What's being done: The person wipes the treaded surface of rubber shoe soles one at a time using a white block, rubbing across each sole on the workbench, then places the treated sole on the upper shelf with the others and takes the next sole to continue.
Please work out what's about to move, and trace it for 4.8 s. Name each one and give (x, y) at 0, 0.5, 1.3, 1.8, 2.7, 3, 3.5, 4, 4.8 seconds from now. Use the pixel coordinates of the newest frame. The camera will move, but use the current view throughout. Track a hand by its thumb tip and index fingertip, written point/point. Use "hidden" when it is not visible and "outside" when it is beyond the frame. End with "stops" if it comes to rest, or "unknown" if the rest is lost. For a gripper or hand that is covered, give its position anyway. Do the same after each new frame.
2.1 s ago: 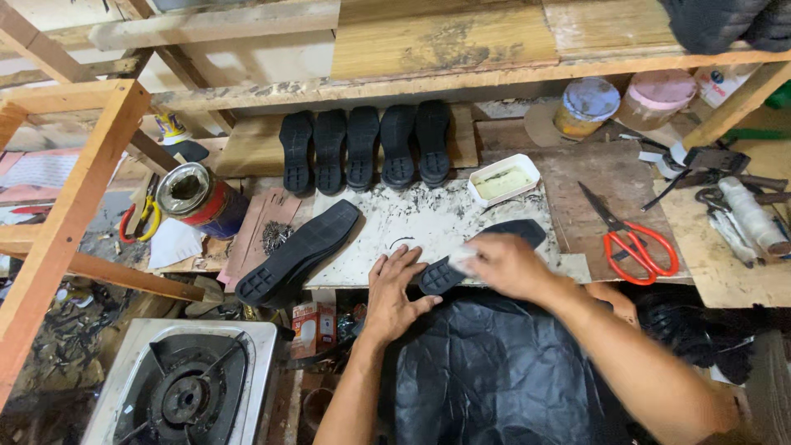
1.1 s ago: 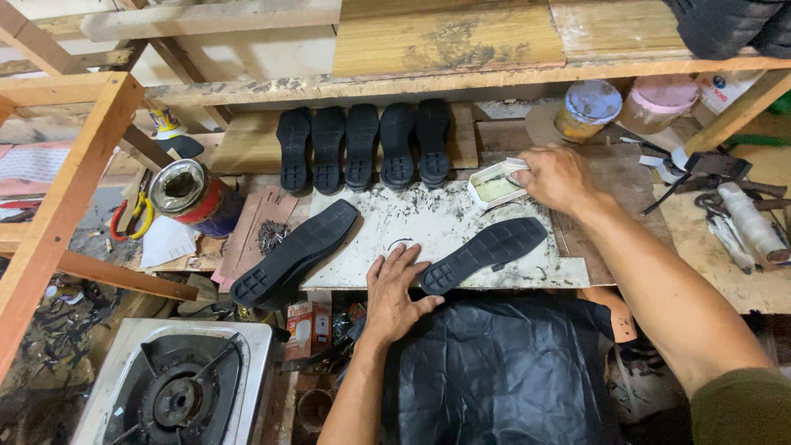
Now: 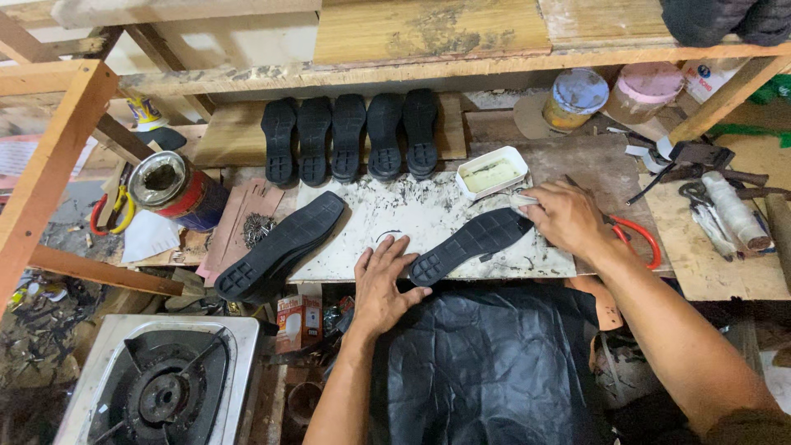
white wiping block: (523, 204) (528, 222) (421, 248) (396, 292) (452, 258) (477, 236) (525, 205) (507, 297) (476, 290)
black rubber shoe sole: (471, 245) (466, 247) (460, 246) (454, 249) (451, 248) (451, 251) (466, 247) (480, 251) (515, 268)
left hand: (429, 297)/(415, 255) (425, 301)/(412, 260) (414, 299)/(389, 246) (403, 304)/(378, 247) (414, 299)/(396, 265) (416, 300)/(397, 266) (424, 299)/(404, 267) (436, 290)/(422, 262) (468, 321)/(451, 315)
right hand: (528, 208)/(526, 192) (528, 229)/(534, 219) (423, 255)/(422, 243) (419, 295)/(392, 288) (457, 264)/(457, 251) (476, 244)/(474, 232) (526, 210)/(526, 199) (510, 305)/(512, 292) (483, 306)/(491, 289)

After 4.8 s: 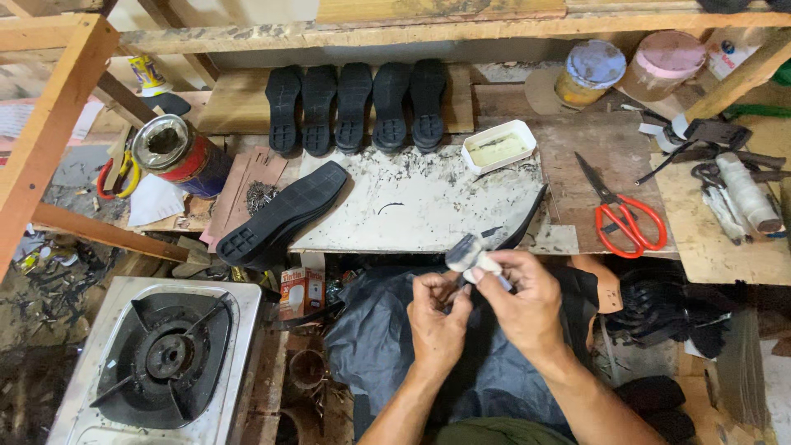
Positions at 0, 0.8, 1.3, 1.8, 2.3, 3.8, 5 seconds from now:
white wiping block: (473, 258) (467, 258) (497, 237) (517, 304) (508, 305) (574, 251) (548, 179)
black rubber shoe sole: (514, 239) (516, 242) (490, 265) (386, 200) (351, 97) stops
black rubber shoe sole: (284, 209) (284, 209) (284, 209) (284, 209) (284, 209) (447, 204) (483, 222)
left hand: (464, 289)/(448, 283) (463, 291)/(446, 295) (459, 294)/(443, 299) (349, 242)/(332, 238) (338, 122)/(322, 122) (438, 236)/(424, 218) (436, 267)/(424, 233)
right hand: (480, 274)/(489, 258) (479, 263)/(489, 249) (503, 249)/(514, 237) (522, 314)/(531, 299) (509, 310)/(517, 298) (578, 261)/(581, 246) (549, 185)/(552, 170)

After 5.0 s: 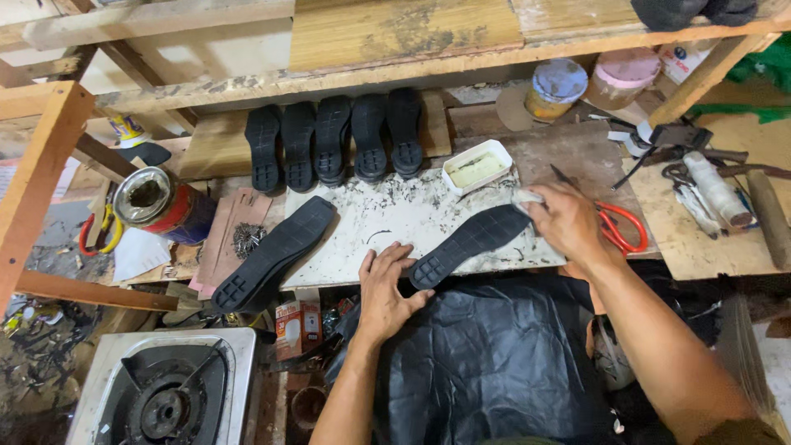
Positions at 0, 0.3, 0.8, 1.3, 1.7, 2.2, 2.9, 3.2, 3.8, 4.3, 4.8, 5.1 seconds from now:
white wiping block: (526, 199) (521, 236) (482, 229) (409, 257) (418, 294) (440, 257) (460, 256) (462, 237) (478, 230) (516, 210) (531, 291) (515, 322)
black rubber shoe sole: (471, 244) (467, 245) (464, 240) (461, 236) (458, 237) (461, 237) (478, 233) (484, 241) (464, 261) (472, 258) (450, 264) (305, 200)
left hand: (429, 296)/(413, 263) (431, 296)/(414, 263) (427, 291)/(409, 257) (415, 291)/(386, 246) (406, 296)/(380, 249) (413, 293)/(399, 263) (424, 283)/(415, 266) (433, 288)/(425, 273) (425, 310)/(416, 298) (429, 312)/(421, 298) (407, 316)/(397, 296) (284, 248)/(271, 237)
right hand: (529, 205)/(529, 190) (527, 239)/(520, 226) (487, 234)/(485, 220) (416, 265)/(409, 252) (442, 293)/(413, 291) (441, 262)/(441, 252) (458, 262)/(462, 249) (459, 242)/(463, 229) (479, 227)/(477, 214) (520, 218)/(518, 204) (533, 296)/(535, 282) (515, 328)/(516, 317)

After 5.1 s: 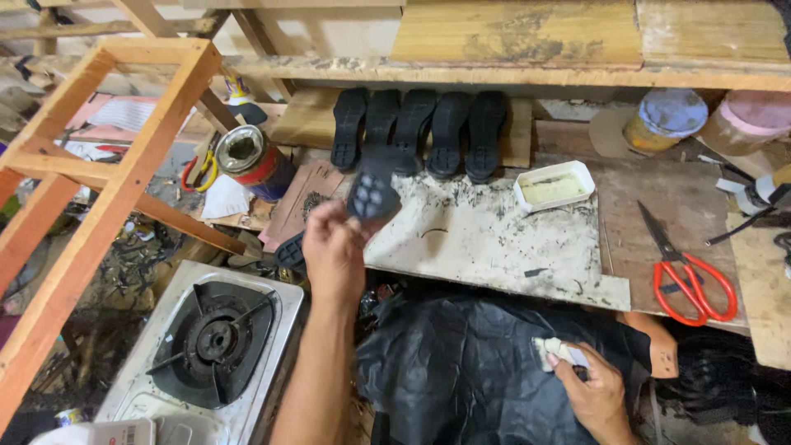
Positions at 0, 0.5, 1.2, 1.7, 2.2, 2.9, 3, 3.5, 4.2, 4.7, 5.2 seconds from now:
white wiping block: (556, 354) (551, 348) (546, 344) (549, 348) (621, 267) (543, 192) (559, 173) (556, 171) (512, 241) (583, 245) (561, 238)
black rubber shoe sole: (377, 183) (378, 121) (377, 128) stops
black rubber shoe sole: (292, 248) (292, 248) (355, 203) (402, 203) (540, 254) (498, 238) (504, 236) (513, 234) (511, 236) (503, 237) (498, 239)
left hand: (351, 222)/(342, 210) (364, 144)/(354, 138) (345, 210)/(327, 189) (373, 249)/(360, 234) (488, 289)/(484, 256) (461, 291)/(453, 252) stops
right hand: (555, 360)/(559, 348) (550, 353)/(554, 338) (544, 349)/(546, 335) (545, 354)/(549, 341) (607, 272)/(617, 267) (538, 202)/(542, 189) (552, 183)/(561, 169) (552, 175)/(558, 166) (522, 249)/(520, 239) (590, 244)/(593, 236) (558, 243)/(562, 233)

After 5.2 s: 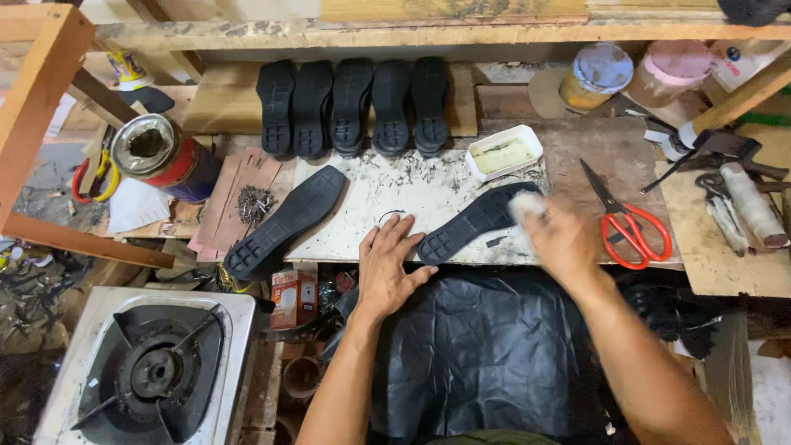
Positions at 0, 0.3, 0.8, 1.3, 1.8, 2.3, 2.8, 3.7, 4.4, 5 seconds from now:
white wiping block: (526, 206) (452, 241) (424, 233) (431, 274) (468, 232) (493, 227) (486, 207) (525, 179) (550, 188) (541, 291)
black rubber shoe sole: (476, 220) (478, 218) (472, 217) (465, 219) (466, 220) (477, 220) (477, 237) (485, 232) (492, 233) (397, 229)
left hand: (435, 274)/(420, 236) (431, 272)/(418, 234) (420, 273)/(394, 218) (414, 276)/(385, 219) (415, 275)/(405, 248) (419, 254)/(411, 241) (423, 277)/(415, 263) (430, 279)/(424, 258) (429, 278)/(423, 259) (352, 274)/(341, 251)
right hand: (524, 212)/(527, 201) (468, 244)/(465, 231) (430, 239)/(427, 228) (458, 274)/(428, 270) (467, 237)/(469, 225) (485, 234)/(490, 222) (484, 209)/(492, 197) (536, 186)/(533, 170) (558, 188)/(555, 175) (542, 302)/(547, 285)

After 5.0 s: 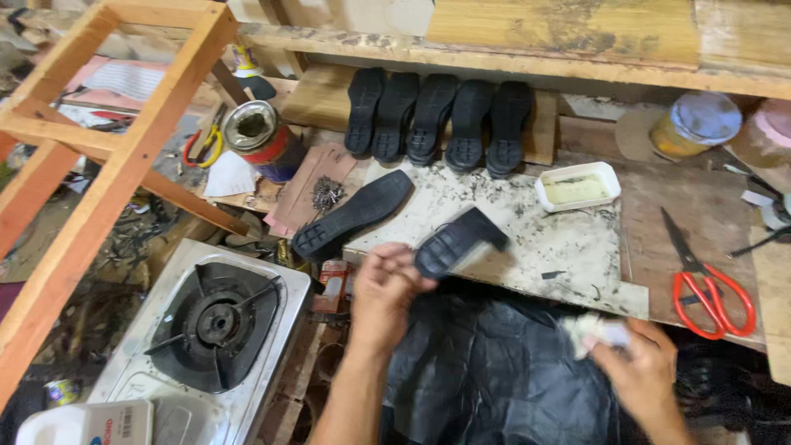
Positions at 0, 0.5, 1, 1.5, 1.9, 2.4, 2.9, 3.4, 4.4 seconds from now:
white wiping block: (593, 334) (547, 363) (537, 358) (542, 361) (543, 364) (657, 298) (531, 266) (588, 174) (548, 259)
black rubber shoe sole: (460, 241) (364, 104) stops
black rubber shoe sole: (353, 213) (353, 213) (353, 213) (356, 211) (397, 210) (551, 268) (543, 264) (546, 256) (541, 255)
left hand: (410, 273)/(404, 250) (345, 125)/(335, 117) (349, 131)/(338, 129) (348, 243)/(337, 203) (412, 256)/(404, 217) (511, 310)/(514, 265) (489, 303)/(485, 261) (494, 301)/(487, 256) (497, 298)/(489, 253)
right hand: (592, 345)/(600, 329) (545, 367)/(548, 354) (538, 353)/(540, 341) (543, 367)/(542, 355) (544, 373)/(547, 360) (648, 302)/(660, 291) (532, 274)/(530, 262) (587, 181)/(592, 167) (557, 263)/(558, 249)

